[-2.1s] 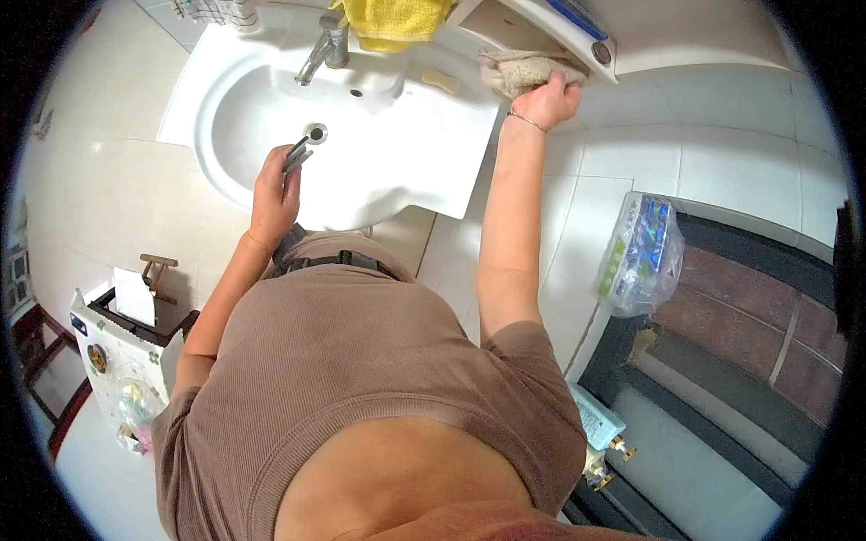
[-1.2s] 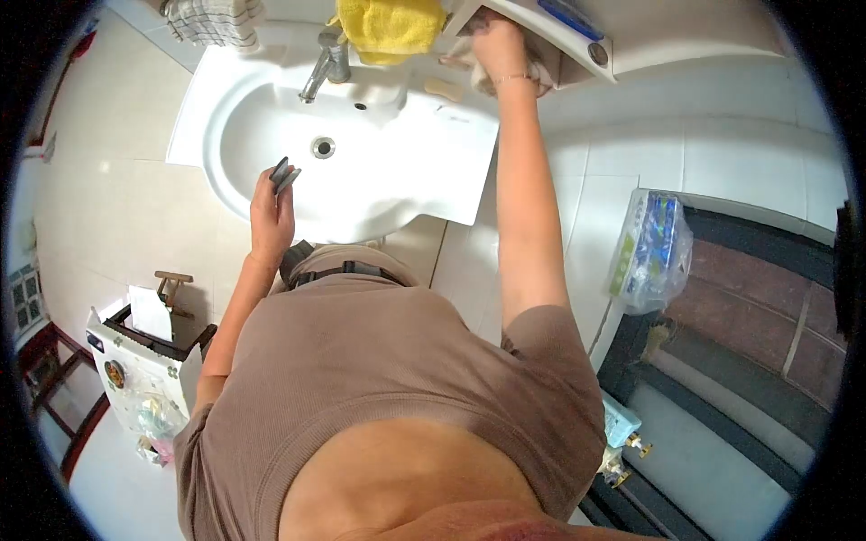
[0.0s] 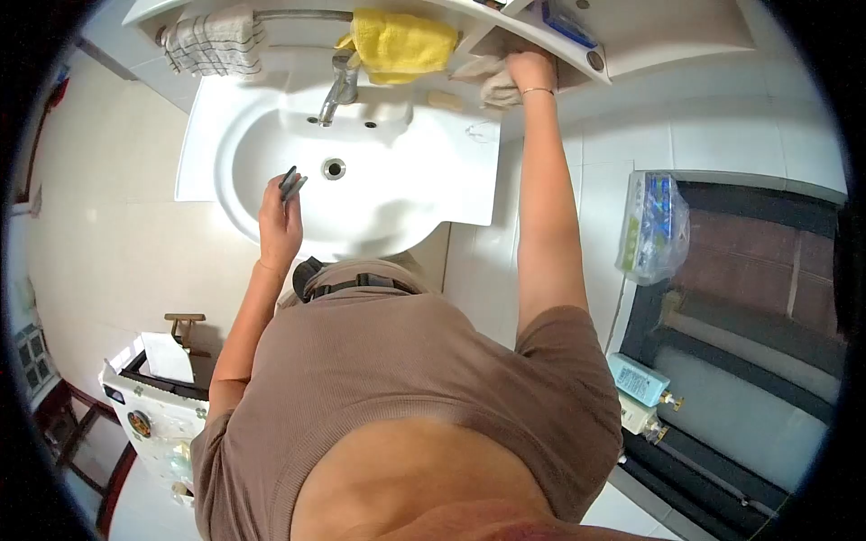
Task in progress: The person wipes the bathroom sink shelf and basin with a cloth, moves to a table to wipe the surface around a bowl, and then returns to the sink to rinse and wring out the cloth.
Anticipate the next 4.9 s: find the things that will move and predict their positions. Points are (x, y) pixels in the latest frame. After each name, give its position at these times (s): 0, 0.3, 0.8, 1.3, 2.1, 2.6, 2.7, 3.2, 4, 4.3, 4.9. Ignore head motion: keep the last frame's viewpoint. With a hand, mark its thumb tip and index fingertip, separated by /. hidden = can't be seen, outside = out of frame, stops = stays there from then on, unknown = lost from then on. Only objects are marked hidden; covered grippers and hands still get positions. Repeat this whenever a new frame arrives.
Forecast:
beige cleaning cloth: (495, 83) (504, 87) (512, 87) (523, 124) (489, 194) (489, 194) (489, 194) (489, 194) (470, 183) (491, 129) (450, 190)
bunch of dark combs: (291, 185) (309, 181) (371, 176) (422, 157) (539, 67) (528, 65) (521, 64) (516, 57) (524, 57) stops
small dark round disc: (595, 60) (595, 60) (595, 60) (595, 60) (595, 60) (588, 59) (588, 73) (535, 64) (543, 61) stops
thin toothpick: hidden hidden hidden hidden (480, 148) (480, 148) (480, 148) (480, 148) hidden hidden (304, 299)
left hand: (293, 188)/(295, 176) (315, 187)/(313, 173) (378, 182)/(379, 170) (424, 158)/(429, 144) (520, 62)/(521, 57) (514, 62)/(514, 54) (505, 62)/(506, 54) (513, 60)/(509, 55) (487, 136)/(494, 127) (380, 179)/(379, 172) (307, 289)/(304, 286)
right hand: (504, 49)/(510, 44) (496, 52)/(501, 51) (527, 67)/(522, 64) (539, 108)/(537, 98) (565, 135)/(564, 127) (592, 62)/(597, 54) (591, 74)/(604, 66) (536, 68)/(541, 67) (473, 196)/(474, 175) (499, 120)/(503, 102) (457, 176)/(451, 159)

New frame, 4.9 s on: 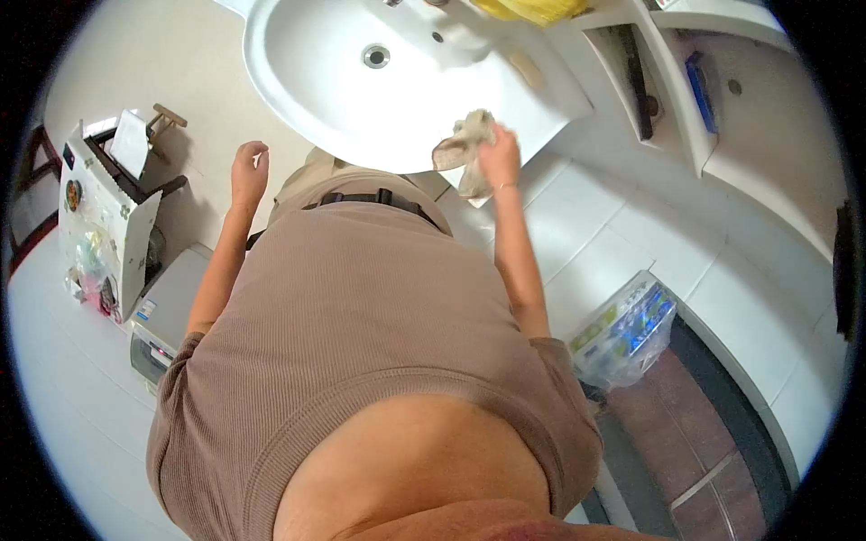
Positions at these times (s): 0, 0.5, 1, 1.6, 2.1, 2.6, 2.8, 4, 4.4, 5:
beige cleaning cloth: (467, 149) (495, 47) (447, 131) (490, 121) (482, 156) (457, 119) (382, 129) outside outside outside
thin toothpick: (258, 157) (240, 183) (237, 199) hidden hidden hidden (355, 102) hidden (190, 146) hidden
left hand: (264, 149)/(263, 144) (246, 172)/(246, 168) (239, 194)/(240, 193) (304, 119)/(304, 115) (417, 111)/(422, 104) (385, 114)/(386, 111) (328, 109)/(328, 104) (167, 160)/(169, 161) (175, 144)/(176, 145) (155, 178)/(155, 178)
right hand: (484, 141)/(491, 122) (451, 12)/(462, 14) (447, 155)/(445, 143) (489, 144)/(488, 134) (481, 184)/(481, 168) (444, 139)/(440, 122) (377, 150)/(368, 131) outside outside outside

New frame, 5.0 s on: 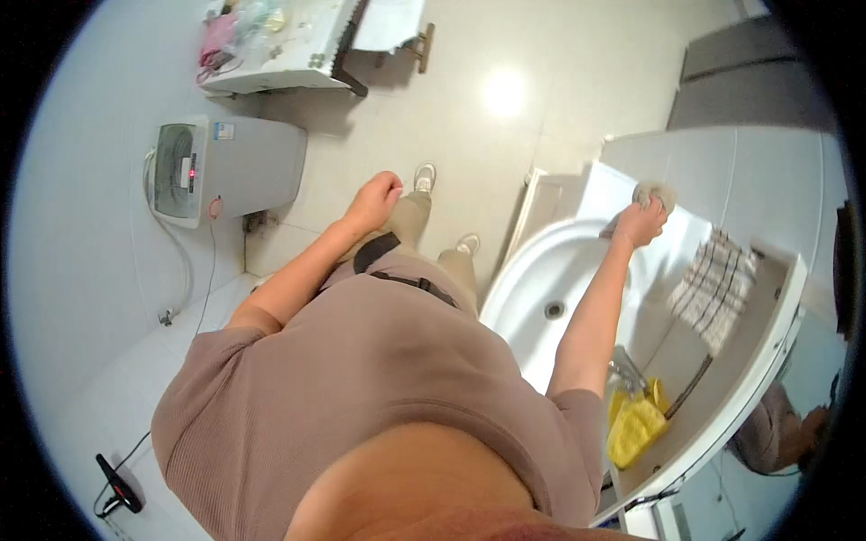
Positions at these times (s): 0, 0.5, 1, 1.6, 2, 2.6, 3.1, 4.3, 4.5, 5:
beige cleaning cloth: (651, 199) (577, 167) (511, 94) (506, 21) (482, 15) outside outside outside outside outside
left hand: (397, 185)/(395, 182) (298, 103)/(297, 103) (302, 63)/(303, 66) (304, 19)/(307, 22) (301, 15)/(304, 16) (324, 11)/(326, 16) outside (313, 8)/(315, 13) stops
right hand: (641, 204)/(652, 193) (571, 166)/(584, 154) (513, 81)/(522, 78) (505, 12)/(511, 15) (479, 7)/(492, 10) outside outside outside outside outside

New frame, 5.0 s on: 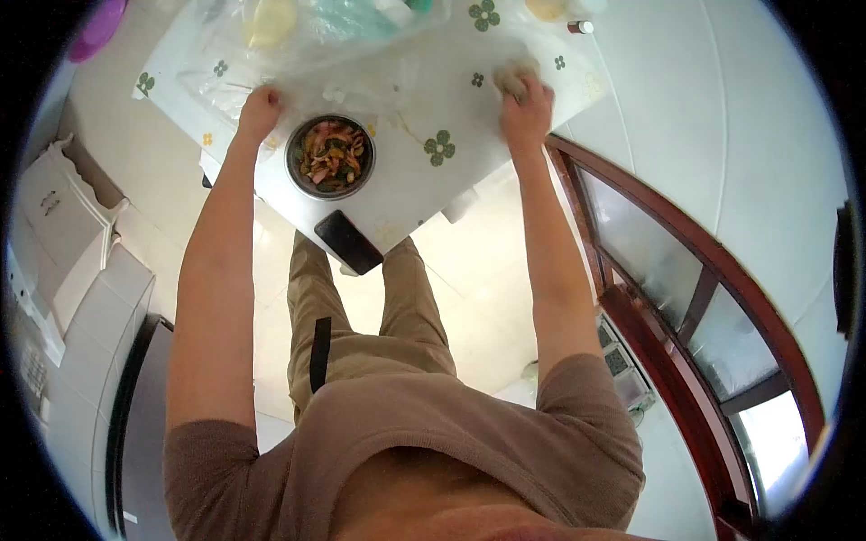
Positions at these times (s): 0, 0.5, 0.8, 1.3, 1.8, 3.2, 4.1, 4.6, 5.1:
beige cleaning cloth: (516, 78) (514, 82) (466, 48) (501, 62) (507, 38) (591, 110) (483, 110) (445, 33) (503, 87)
right hand: (507, 91)/(522, 72) (506, 97)/(510, 80) (478, 61)/(473, 43) (498, 64)/(500, 47) (505, 39)/(504, 21) (594, 119)/(596, 104) (498, 124)/(484, 107) (455, 36)/(445, 20) (519, 93)/(504, 74)

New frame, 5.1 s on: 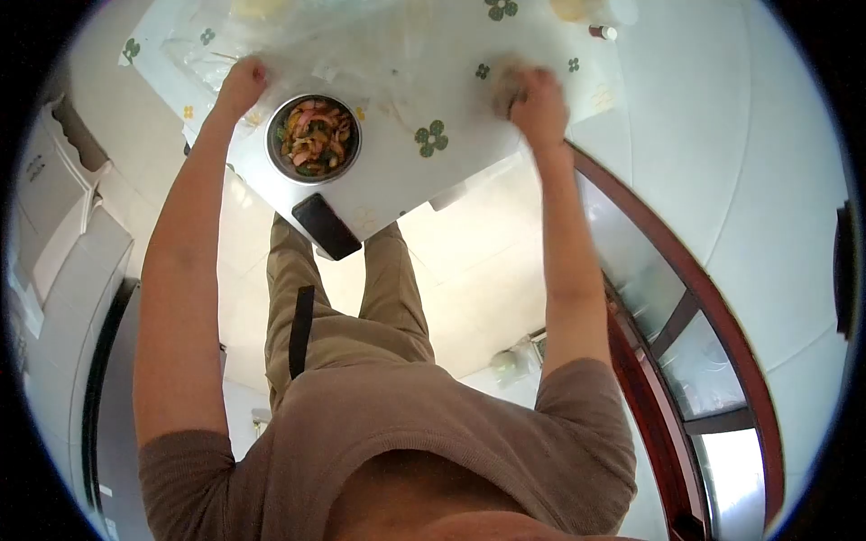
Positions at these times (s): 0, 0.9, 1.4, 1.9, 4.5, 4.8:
beige cleaning cloth: (510, 84) (586, 139) (442, 181) hidden (413, 182) (413, 182)
right hand: (526, 92)/(513, 70) (608, 129)/(614, 122) (477, 179)/(484, 164) (523, 131)/(521, 122) unknown

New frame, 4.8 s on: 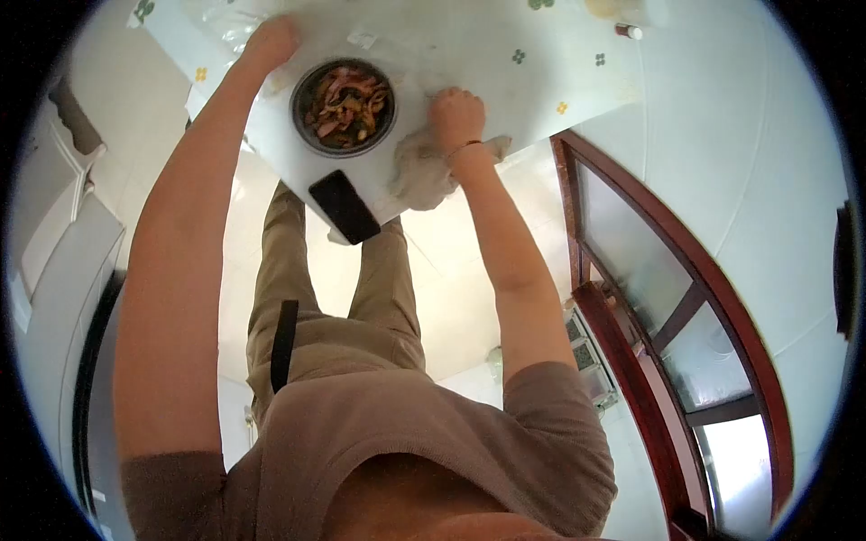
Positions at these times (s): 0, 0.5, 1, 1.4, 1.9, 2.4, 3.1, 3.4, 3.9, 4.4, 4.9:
beige cleaning cloth: (428, 170) (428, 170) (428, 170) (428, 170) (428, 170) (438, 158) (505, 4) (486, 123) (463, 151) (359, 125) (174, 15)
left hand: (297, 31)/(287, 29) (293, 35)/(286, 33) (287, 39)/(282, 35) (285, 39)/(277, 36) (283, 37)/(276, 35) (283, 41)/(282, 37) (288, 39)/(287, 37) (292, 34)/(291, 30) (284, 46)/(288, 35) (208, 43)/(209, 45) (181, 152)/(188, 151)
right hand: (443, 104)/(445, 104) (535, 77)/(538, 80) (612, 54)/(615, 59) (612, 44)/(617, 46) (616, 54)/(618, 57) (417, 194)/(424, 159) (499, 16)/outside (461, 141)/(468, 118) (426, 170)/(430, 148) (266, 172)/(264, 140) (117, 52)/(111, 32)

